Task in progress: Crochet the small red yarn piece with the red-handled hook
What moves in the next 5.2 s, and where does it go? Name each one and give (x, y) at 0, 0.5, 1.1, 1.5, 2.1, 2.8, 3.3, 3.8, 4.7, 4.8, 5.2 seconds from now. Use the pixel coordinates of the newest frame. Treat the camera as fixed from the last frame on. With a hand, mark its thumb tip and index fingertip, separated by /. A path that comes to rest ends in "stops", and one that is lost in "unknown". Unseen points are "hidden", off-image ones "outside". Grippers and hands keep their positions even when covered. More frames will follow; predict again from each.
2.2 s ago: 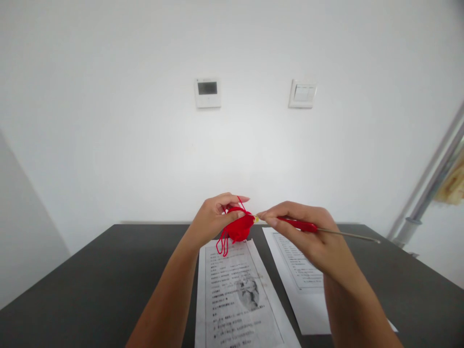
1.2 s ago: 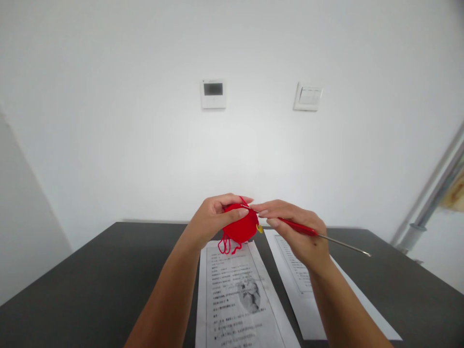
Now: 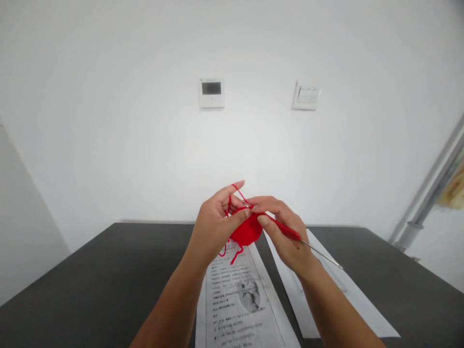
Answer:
small red crochet piece: (246, 227) (240, 234) (232, 240) (219, 239) (215, 238) (217, 238) (215, 241) (231, 232) (237, 228) stops
red-handled crochet hook: (289, 232) (276, 244) (292, 231) (303, 230) (307, 234) (308, 245) (310, 239) (298, 220) (300, 232) (303, 229) (305, 223)
left hand: (253, 208)/(244, 182) (250, 217)/(255, 196) (247, 224)/(256, 200) (236, 221)/(251, 195) (231, 221)/(254, 200) (231, 222)/(250, 205) (231, 226)/(249, 212) (244, 230)/(245, 220) (253, 219)/(251, 193) (251, 215)/(250, 192) (248, 211)/(249, 196)
right hand: (258, 217)/(249, 214) (251, 223)/(247, 213) (256, 225)/(250, 221) (265, 224)/(260, 220) (274, 228)/(268, 224) (269, 239)/(262, 232) (275, 236)/(270, 233) (280, 216)/(274, 220) (264, 224)/(256, 222) (267, 222)/(261, 221) (273, 217)/(272, 217)

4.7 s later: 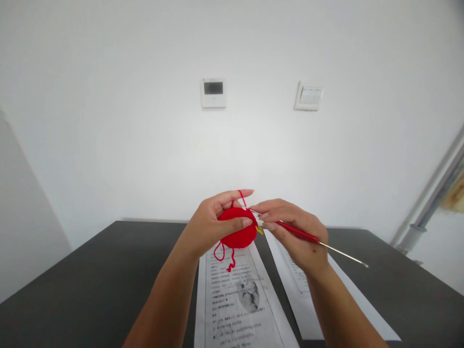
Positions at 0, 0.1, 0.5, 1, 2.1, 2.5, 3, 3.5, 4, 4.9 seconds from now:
small red crochet piece: (238, 228) (237, 226) (239, 227) (240, 226) (246, 216) (242, 227) (246, 215) (242, 214) (241, 227) (240, 238)
red-handled crochet hook: (301, 233) (304, 230) (306, 224) (315, 229) (295, 237) (291, 243) (276, 244) (301, 236) (309, 235) (303, 238)
left hand: (254, 219)/(252, 193) (252, 215)/(251, 192) (249, 211)/(250, 196) (248, 215)/(252, 200) (241, 209)/(244, 188) (252, 211)/(248, 188) (250, 203)/(245, 181) (245, 206)/(247, 190) (248, 217)/(252, 207) (249, 226)/(252, 215)
right hand: (264, 224)/(257, 222) (267, 222)/(262, 221) (274, 218)/(273, 217) (277, 223)/(274, 224) (261, 220)/(255, 216) (262, 229)/(254, 225) (256, 219)/(250, 213) (267, 221)/(260, 220) (273, 222)/(270, 233) (264, 229)/(261, 231)

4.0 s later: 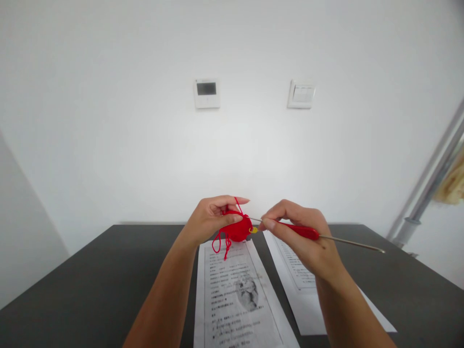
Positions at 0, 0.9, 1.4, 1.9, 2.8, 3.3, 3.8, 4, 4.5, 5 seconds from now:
small red crochet piece: (236, 226) (235, 237) (235, 223) (240, 223) (231, 235) (224, 238) (210, 244) (210, 247) (211, 250) (225, 237)
red-handled crochet hook: (302, 231) (295, 234) (293, 229) (291, 228) (285, 232) (289, 229) (297, 228) (301, 230) (308, 232) (305, 238)
left hand: (243, 216)/(247, 205) (243, 225)/(247, 214) (241, 204)/(244, 205) (248, 210)/(244, 185) (240, 219)/(251, 198) (238, 220)/(249, 198) (227, 223)/(247, 205) (228, 227)/(247, 208) (228, 235)/(243, 219) (239, 225)/(242, 213)
right hand: (266, 219)/(264, 230) (258, 227)/(254, 229) (260, 221)/(253, 217) (259, 220)/(254, 215) (252, 220)/(248, 220) (254, 223)/(248, 220) (269, 226)/(263, 223) (269, 228)/(264, 224) (275, 234)/(270, 230) (267, 231)/(262, 226)

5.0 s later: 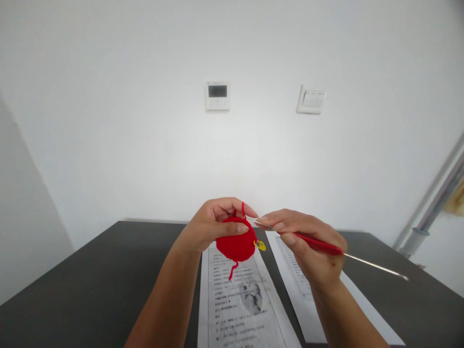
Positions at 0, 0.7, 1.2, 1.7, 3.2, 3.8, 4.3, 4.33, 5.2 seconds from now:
small red crochet piece: (236, 240) (246, 236) (246, 232) (249, 233) (250, 233) (251, 234) (254, 236) (254, 236) (256, 239)
red-handled crochet hook: (320, 246) (308, 247) (309, 234) (302, 229) (303, 232) stops
left hand: (251, 228)/(252, 216) (260, 227)/(251, 222) (257, 216)/(247, 216) (259, 218)/(249, 216) (262, 219)/(250, 219) (263, 221)/(253, 221) (265, 223)/(256, 224) (265, 224)/(256, 224) (269, 224)/(257, 226)
right hand: (280, 236)/(276, 231) (268, 232)/(261, 226) (272, 224)/(269, 222) (269, 229)/(275, 221) stops

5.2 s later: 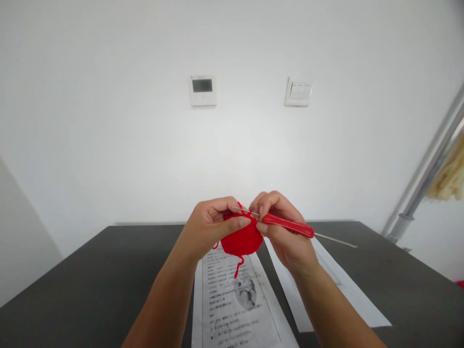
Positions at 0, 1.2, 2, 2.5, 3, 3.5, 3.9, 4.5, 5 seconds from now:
small red crochet piece: (242, 236) (244, 239) (245, 241) (246, 241) (246, 245) (243, 241) (241, 242) (240, 237) (236, 231)
red-handled crochet hook: (290, 226) (291, 225) (292, 225) (293, 224) (294, 225) (292, 228) (294, 234) (293, 228) (301, 218)
left hand: (255, 220)/(243, 222) (254, 222)/(246, 225) (258, 227)/(248, 228) (257, 226)/(249, 229) (256, 226)/(249, 227) (259, 227)/(249, 223) (251, 223)/(253, 199) (246, 219)/(249, 197) (243, 213)/(245, 200)
right hand: (256, 225)/(263, 219) (256, 224)/(264, 218) (256, 223)/(264, 219) (255, 222)/(265, 220) (256, 223)/(264, 220) (254, 225)/(264, 221) (255, 223)/(258, 225) (255, 222)/(251, 220) (264, 217)/(264, 215)

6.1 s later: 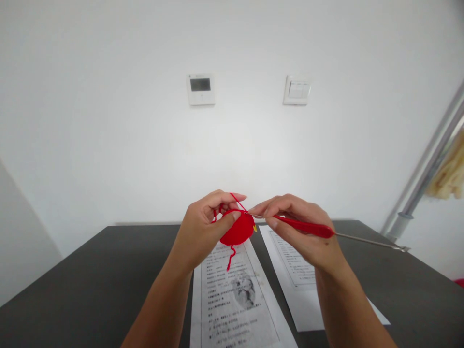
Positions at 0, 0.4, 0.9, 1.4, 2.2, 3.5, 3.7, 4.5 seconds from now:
small red crochet piece: (236, 228) (237, 222) (237, 222) (230, 215) (235, 221) (232, 215) (233, 217) (233, 220)
red-handled crochet hook: (310, 228) (299, 233) (284, 236) (264, 233) (276, 245) (270, 239) (274, 237) (282, 230)
left hand: (240, 212)/(245, 200) (232, 208)/(244, 206) (233, 208)/(244, 199) (229, 203)/(232, 189) (238, 202)/(241, 189) (232, 196)/(235, 184) (234, 198)/(236, 185) (232, 202)/(240, 188)
right hand: (265, 218)/(263, 221) (260, 220)/(252, 222) (252, 217)/(244, 219) (245, 222)/(235, 214) (253, 226)/(241, 222) (249, 219)/(237, 214) (250, 220)/(238, 217) (254, 218)/(242, 217)

